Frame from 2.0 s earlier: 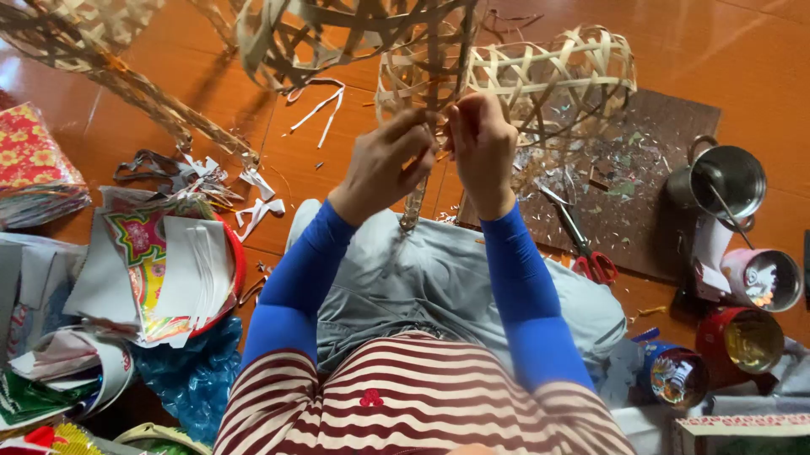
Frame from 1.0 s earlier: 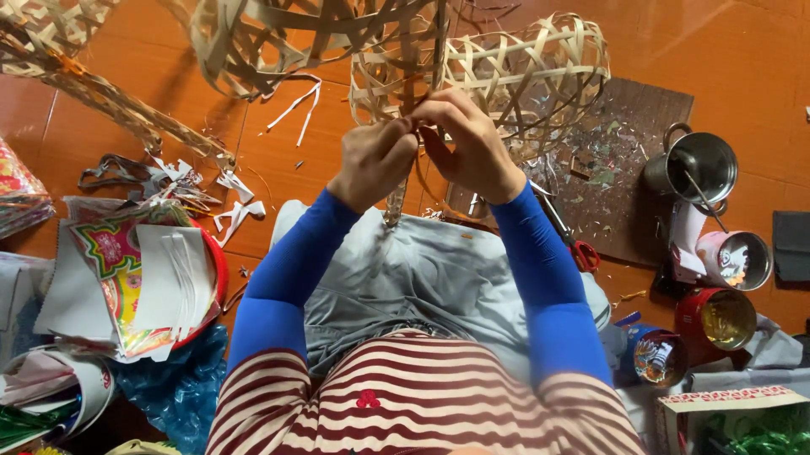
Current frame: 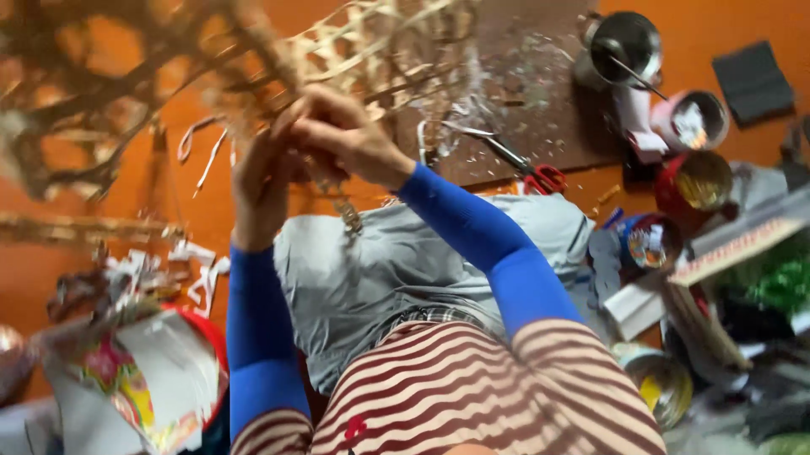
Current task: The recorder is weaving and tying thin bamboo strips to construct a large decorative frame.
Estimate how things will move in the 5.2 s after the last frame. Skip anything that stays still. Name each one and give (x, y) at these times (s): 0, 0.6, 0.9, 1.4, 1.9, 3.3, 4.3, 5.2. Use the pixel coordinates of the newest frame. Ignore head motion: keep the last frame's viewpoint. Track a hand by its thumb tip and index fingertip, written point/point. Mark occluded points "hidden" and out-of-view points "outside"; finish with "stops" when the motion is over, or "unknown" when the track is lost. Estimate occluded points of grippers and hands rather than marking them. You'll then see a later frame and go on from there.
woven bamboo animal frame: (253, 76) (265, 58) (266, 61) (261, 67) (260, 71) (252, 103) (256, 79) (256, 79)
red-handled scissors: (529, 169) (529, 169) (529, 169) (529, 169) (529, 169) (529, 169) (505, 146) (547, 141)
orange tying string: (281, 126) (282, 117) (297, 132) (282, 130) (288, 137) (267, 167) (339, 196) (349, 220)
left hand: (290, 154)/(290, 123) (278, 149)/(272, 151) (275, 146)/(272, 145) (280, 151)/(273, 150) (275, 150)/(244, 124) (244, 178)/(244, 178) (259, 196)/(257, 203) (276, 225)/(280, 218)
right hand: (300, 126)/(291, 132) (289, 151)/(287, 134) (294, 163)/(297, 150) (292, 167)/(267, 144) (288, 154)/(282, 143) (457, 156)/(466, 158) (517, 151)/(520, 134) (548, 144)/(556, 132)

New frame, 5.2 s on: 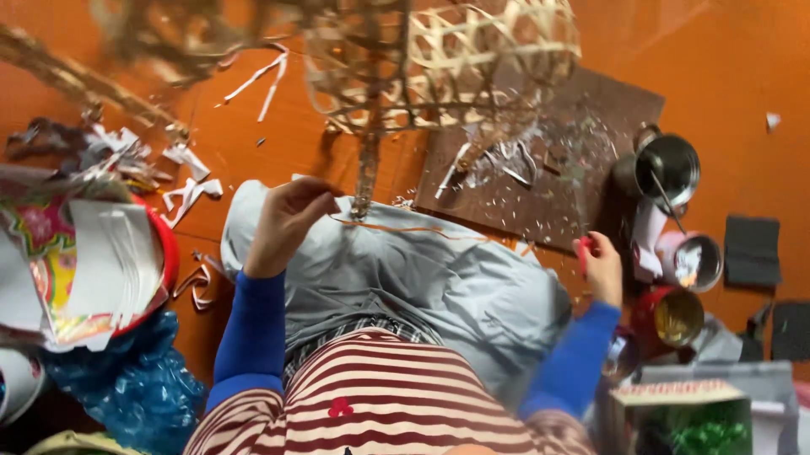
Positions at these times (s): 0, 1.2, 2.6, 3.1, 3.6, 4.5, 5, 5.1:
woven bamboo animal frame: (380, 63) (380, 63) (397, 42) (384, 27) (392, 21) (363, 41) (368, 52) (364, 50)
red-handled scissors: (583, 240) (553, 225) (573, 241) stops
orange tying string: (411, 230) (402, 193) stops
left hand: (325, 194)/(331, 188) (293, 176)/(275, 132) (337, 102)/(333, 73) (346, 96)/(332, 63) (347, 99)/(331, 61) (373, 95)/(348, 40) (386, 89)/(312, 14) (384, 94)/(309, 17)
right hand: (576, 241)/(587, 233) (558, 236)/(557, 225) (423, 111)/(428, 97) unknown

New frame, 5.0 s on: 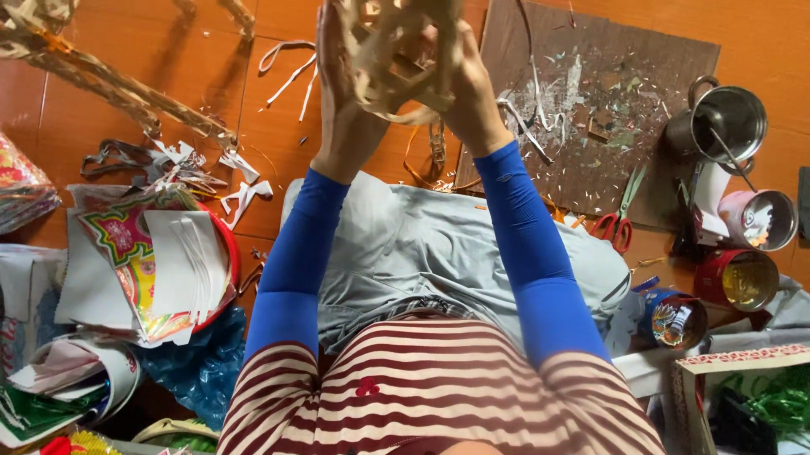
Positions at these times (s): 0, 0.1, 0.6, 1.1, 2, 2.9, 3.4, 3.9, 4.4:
woven bamboo animal frame: (395, 51) (390, 50) (404, 54) (412, 16) (274, 79) (284, 86) (288, 137) (306, 125) (311, 93)
orange tying string: (443, 188) (443, 188) (443, 188) (443, 188) (443, 188) (443, 188) (443, 188) (443, 188) (436, 162)
left hand: (410, 81)/(331, 17) (409, 86)/(328, 20) (346, 75)/(312, 38) (359, 85)/(350, 67) (373, 50)/(358, 61) (371, 56)/(376, 63) unknown
right hand: (405, 85)/(425, 23) (405, 84)/(426, 22) (429, 86)/(432, 52) (433, 103)/(440, 78) (379, 120)/(379, 100) (381, 133)/(383, 102) (392, 147)/(397, 131) (426, 198)/(427, 186) (449, 195)/(448, 185)

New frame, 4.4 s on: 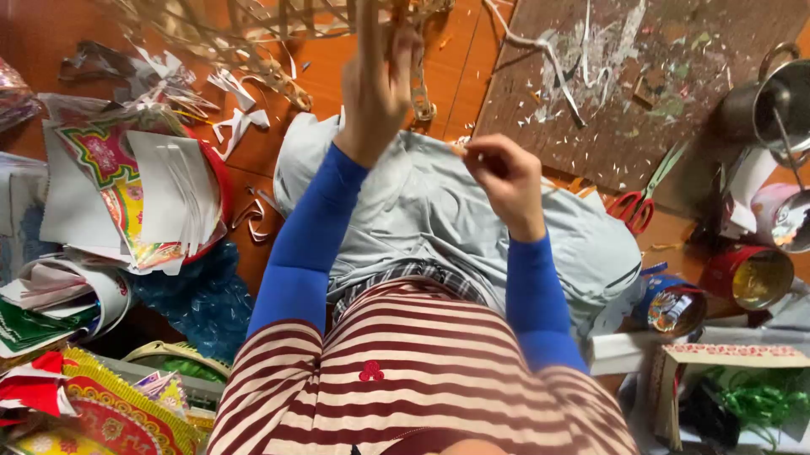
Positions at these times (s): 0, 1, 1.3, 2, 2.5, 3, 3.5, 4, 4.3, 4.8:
woven bamboo animal frame: (310, 19) outside outside outside outside outside outside outside outside outside
orange tying string: (462, 149) (460, 6) outside outside outside outside outside outside (444, 70) outside
left hand: (404, 40)/(402, 19) (387, 20)/outside outside outside (444, 7)/outside outside outside/(390, 3) outside (416, 8)/(409, 15) outside
right hand: (469, 159)/(470, 147) (492, 24)/(494, 32) outside outside (458, 26)/outside outside (398, 19)/outside outside outside outside

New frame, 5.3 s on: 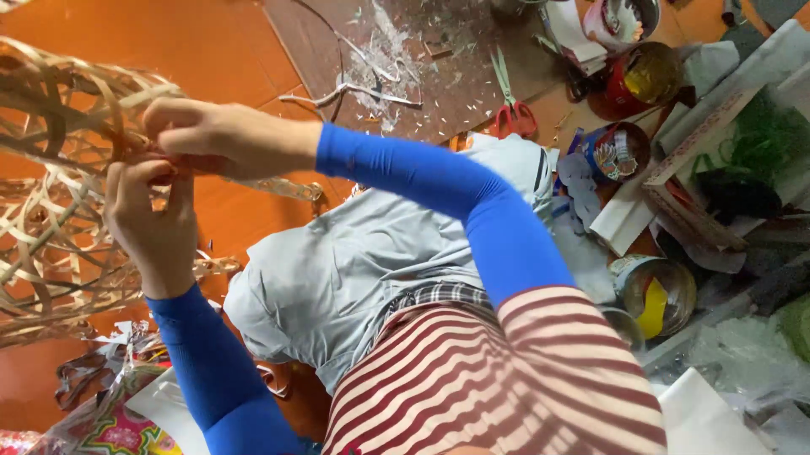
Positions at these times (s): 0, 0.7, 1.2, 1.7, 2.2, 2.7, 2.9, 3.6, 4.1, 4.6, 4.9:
woven bamboo animal frame: (70, 164) (73, 165) (72, 174) (67, 169) (82, 162) (80, 188) (87, 167) (104, 189) (103, 190) (108, 170) (96, 168)
red-handled scissors: (511, 104) (511, 104) (511, 104) (511, 104) (511, 104) (511, 104) (511, 104) (504, 97) (500, 106) (500, 74) (491, 39)
orange tying string: (158, 158) (305, 129) (335, 143) (142, 157) (348, 143) (225, 189) (236, 196) (333, 161) (335, 166) (336, 151) (327, 156)
left hand: (180, 169)/(169, 174) (163, 165)/(160, 167) (149, 164)/(94, 159) (165, 163)/(147, 166) (178, 166)/(182, 166) (167, 178)/(172, 186) (158, 187)/(162, 191) (149, 200)/(161, 204) (156, 192)/(158, 195) (143, 188)/(141, 177) (178, 186)/(173, 187)
right hand: (182, 172)/(178, 159) (185, 166)/(145, 146) (184, 177)/(149, 166) (158, 163)/(142, 158) (196, 167)/(199, 157) (359, 170)/(346, 151) (458, 96)/(456, 91) (495, 124)/(507, 118) (491, 134)/(501, 126) (497, 92)/(511, 87) (485, 68)/(498, 54)

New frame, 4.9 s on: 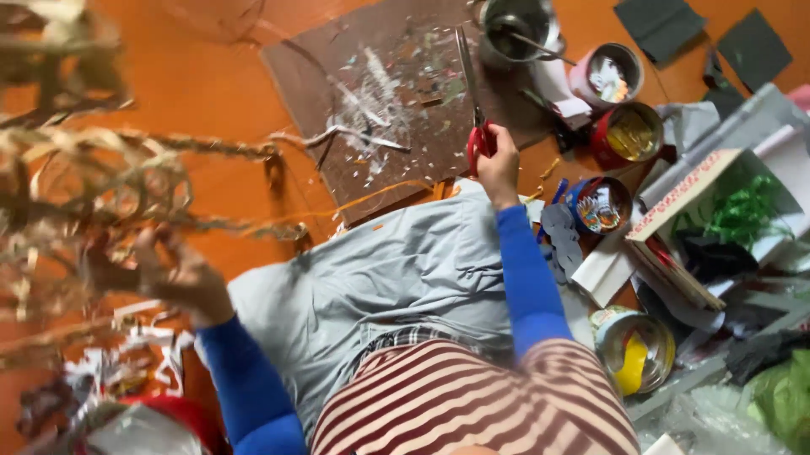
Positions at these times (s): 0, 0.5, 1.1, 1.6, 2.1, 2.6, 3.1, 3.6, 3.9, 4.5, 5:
woven bamboo animal frame: (76, 202) (82, 201) (70, 208) (149, 225) (134, 215) (267, 133) (268, 153) (261, 167) (250, 171) (241, 155) (209, 149)
red-handled scissors: (478, 120) (240, 276) (119, 295) (470, 168) (483, 177) stops
orange tying string: (316, 212) (192, 228) (230, 296) (317, 290) (330, 284) stops
left hand: (162, 230)/(157, 232) (158, 236)/(143, 233) (141, 251)/(136, 251) (294, 290)/(290, 289) (210, 205)/(175, 205) (230, 220)/(186, 205) (209, 234)/(185, 215) (200, 237)/(175, 217) (193, 241)/(128, 222) (180, 210)/(98, 204) (163, 216)/(81, 211)
right hand: (471, 140)/(483, 130) (325, 266)/(311, 241) (240, 249)/(232, 222) (476, 167)/(483, 160) (396, 180)/(396, 165) (310, 180)/(304, 174) (312, 181)/(314, 174) (313, 176)/(306, 164) (270, 186)/(250, 153) (246, 163)/(228, 144) (243, 185)/(228, 137)

